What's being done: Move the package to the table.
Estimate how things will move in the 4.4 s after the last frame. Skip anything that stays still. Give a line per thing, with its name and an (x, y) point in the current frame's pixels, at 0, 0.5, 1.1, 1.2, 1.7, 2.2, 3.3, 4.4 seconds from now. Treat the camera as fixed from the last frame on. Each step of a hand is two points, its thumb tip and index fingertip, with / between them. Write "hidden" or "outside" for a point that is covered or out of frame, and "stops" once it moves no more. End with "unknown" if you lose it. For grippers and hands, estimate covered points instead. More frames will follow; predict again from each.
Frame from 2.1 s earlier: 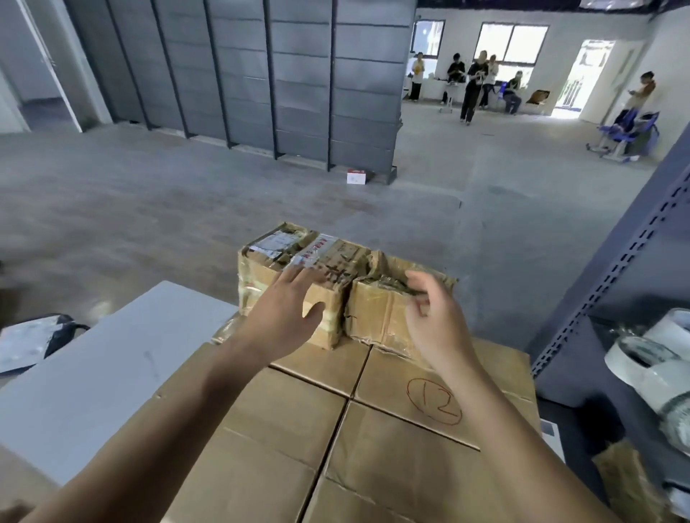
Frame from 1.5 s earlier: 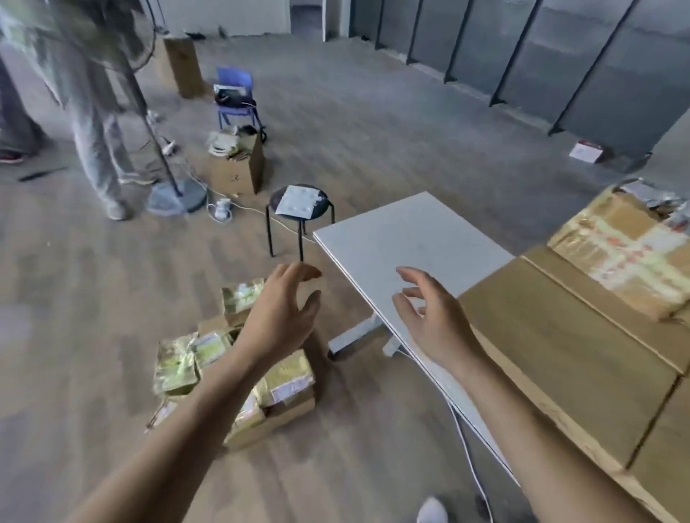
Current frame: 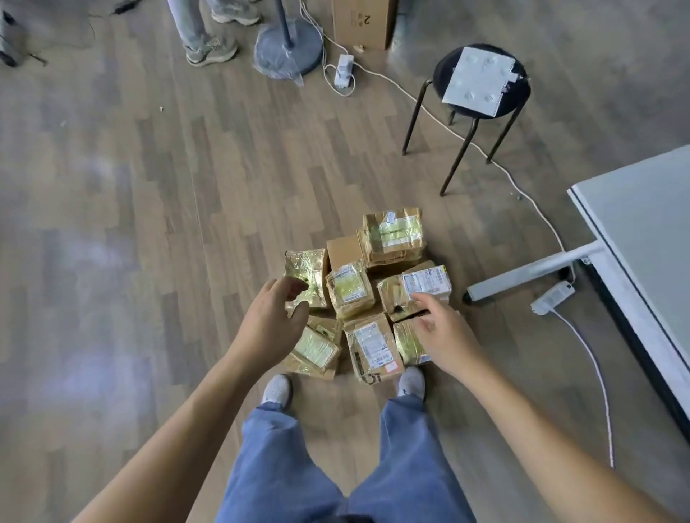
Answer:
cardboard package with white shipping label, red sticker and yellow-taped side: (372, 347) (372, 347) (382, 351) (382, 352) (380, 375) outside hidden hidden
left hand: (303, 300)/(306, 282) (301, 313)/(309, 305) (349, 330)/(354, 317) (348, 332)/(356, 321) (347, 359)/(346, 332) outside unknown
right hand: (415, 317)/(409, 293) (357, 358)/(359, 344) (368, 376)/(372, 377) (368, 376)/(372, 374) (404, 411)/(406, 407) outside unknown

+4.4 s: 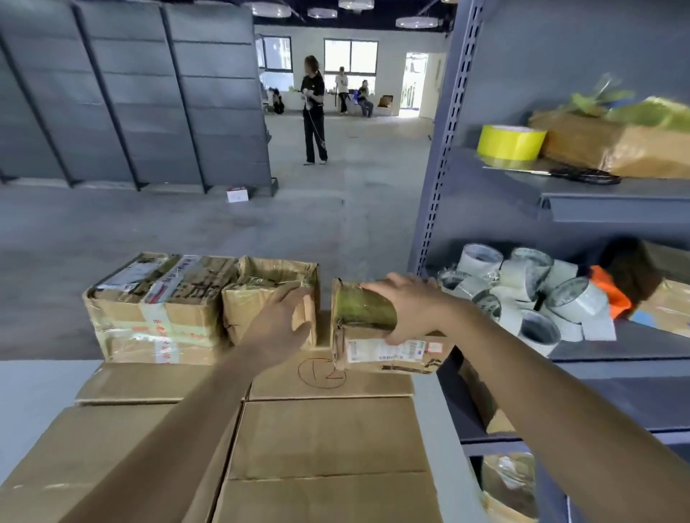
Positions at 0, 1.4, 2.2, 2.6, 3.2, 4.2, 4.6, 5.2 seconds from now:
cardboard package with white shipping label, red sticker and yellow-taped side: (386, 329) (361, 308) (362, 307) (362, 309) (360, 308) (365, 305) stops
left hand: (309, 321)/(309, 282) (311, 305)/(306, 280) (324, 298)/(309, 281) (325, 304)/(310, 280) (324, 306)/(309, 279) (306, 333)/(289, 310) (124, 498)/(98, 458) unknown
right hand: (385, 342)/(360, 279) (348, 310)/(341, 268) (395, 271)/(393, 292) (406, 305)/(394, 326) (401, 314)/(389, 320) (383, 324)/(377, 323) (232, 402)/(227, 398) unknown

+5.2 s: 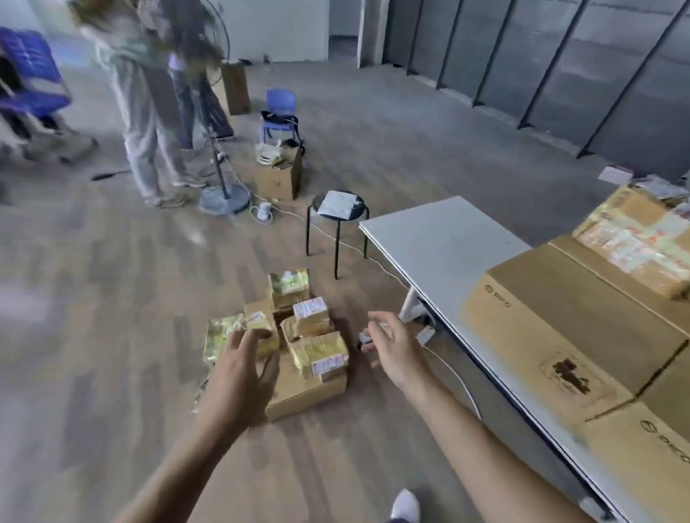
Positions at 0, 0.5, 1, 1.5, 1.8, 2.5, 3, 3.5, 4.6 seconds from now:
crumpled cardboard package with yellow tape and small blue sticker: (289, 288) (289, 288) (289, 288) (289, 288) (289, 288) (290, 286) (260, 226) (271, 180) (481, 232)
left hand: (275, 362)/(271, 340) (160, 368)/(154, 351) (146, 286)/(141, 277) (187, 257)/(191, 251) (203, 251)/(211, 247) (247, 272)/(253, 269) (239, 214)/(240, 216) (254, 175)/(246, 192) (457, 229)/(451, 243)
right hand: (369, 325)/(365, 318) (281, 317)/(275, 315) (247, 277)/(244, 275) (255, 267)/(255, 268) (258, 265)/(259, 268) (278, 291)/(277, 299) (255, 239)/(256, 244) (268, 188)/(264, 200) (470, 258)/(541, 247)

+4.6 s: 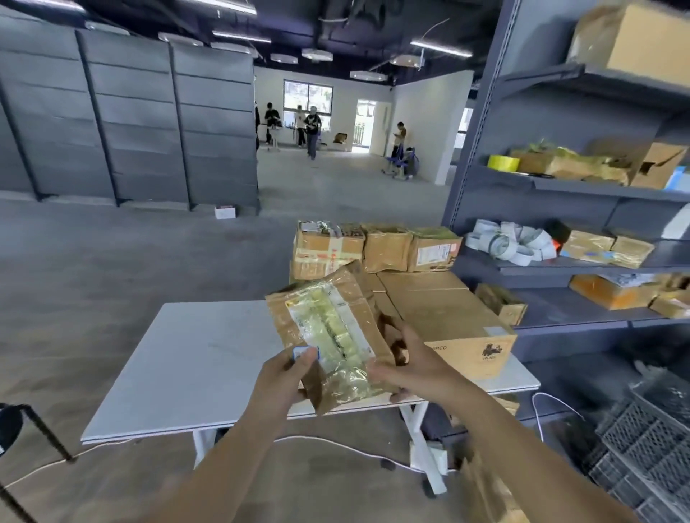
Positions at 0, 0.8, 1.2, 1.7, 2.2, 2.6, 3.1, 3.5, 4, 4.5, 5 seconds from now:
crumpled cardboard package with yellow tape and small blue sticker: (332, 339) (350, 280) (337, 274) (325, 280) (322, 279) (323, 280) (323, 279) (319, 272) stops
left hand: (316, 352)/(320, 367) (330, 273)/(332, 254) (323, 263)/(326, 248) (306, 261)/(310, 252) (300, 268)/(299, 250) (300, 271)/(293, 252) (310, 279)/(297, 279) (292, 291)/(280, 281) (246, 456)/(235, 432) outside outside
right hand: (366, 366)/(381, 319) (371, 275)/(364, 254) (361, 261)/(359, 252) (355, 266)/(352, 259) (349, 260)/(346, 257) (349, 260)/(347, 258) (349, 268)/(348, 251) (348, 279)/(345, 268) (312, 411)/(301, 397) outside outside

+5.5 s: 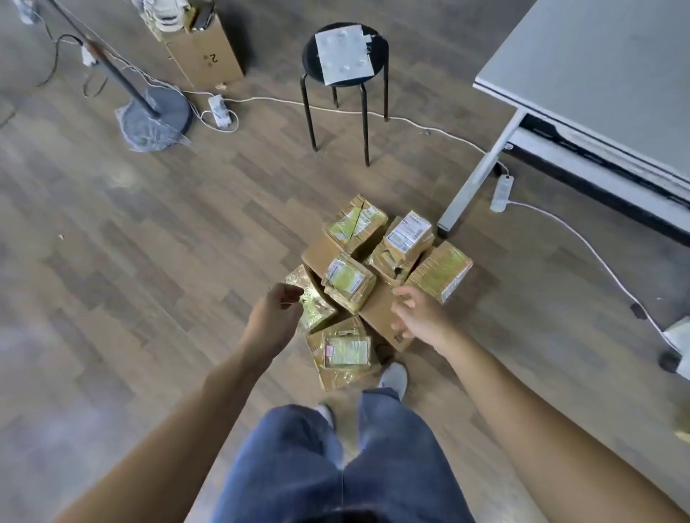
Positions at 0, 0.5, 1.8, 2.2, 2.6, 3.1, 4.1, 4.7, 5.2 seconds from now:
small taped package with pale green label and red sticker: (347, 352) (347, 352) (364, 342) (385, 332) (386, 335) (452, 325) outside outside outside
left hand: (295, 306)/(302, 291) (302, 294)/(311, 288) (343, 344)/(342, 327) (363, 330)/(373, 318) (372, 324)/(372, 315) (436, 290)/(438, 294) outside outside outside
right hand: (393, 300)/(388, 292) (365, 305)/(365, 300) (372, 359)/(384, 347) (398, 348)/(400, 354) (406, 349)/(405, 355) (484, 351)/(478, 351) outside unknown

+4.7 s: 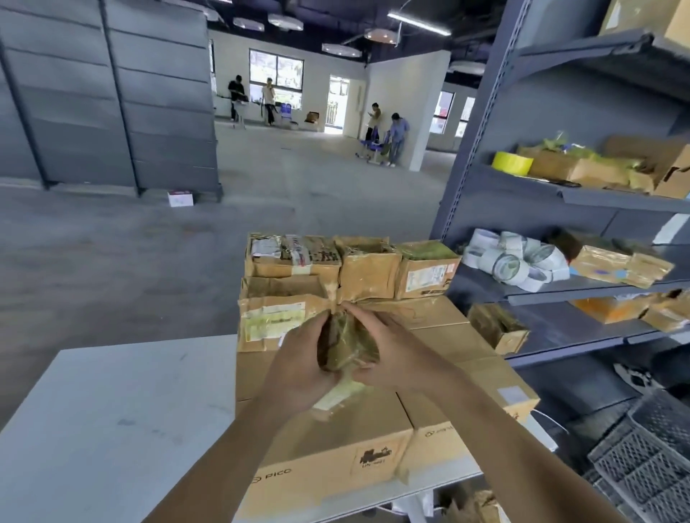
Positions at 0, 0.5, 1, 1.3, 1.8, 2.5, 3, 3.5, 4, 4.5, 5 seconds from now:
small taped package with pale green label and red sticker: (345, 354) (387, 306) (355, 306) (354, 308) (356, 303) (344, 343) (282, 344) (276, 342) (283, 346) (283, 346) hidden
left hand: (347, 369)/(347, 319) (358, 307)/(340, 271) (334, 304)/(319, 281) (332, 301)/(319, 281) (328, 310)/(318, 282) (306, 319)/(302, 331) (261, 357)/(252, 329) (262, 370)/(251, 329) (254, 390)/(216, 360) outside unknown
right hand: (350, 369)/(343, 298) (404, 309)/(407, 278) (371, 314)/(374, 283) (372, 315)/(374, 285) (372, 311)/(368, 270) (360, 344)/(348, 301) (295, 349)/(296, 314) (300, 351)/(292, 309) (312, 351)/(311, 313) outside outside

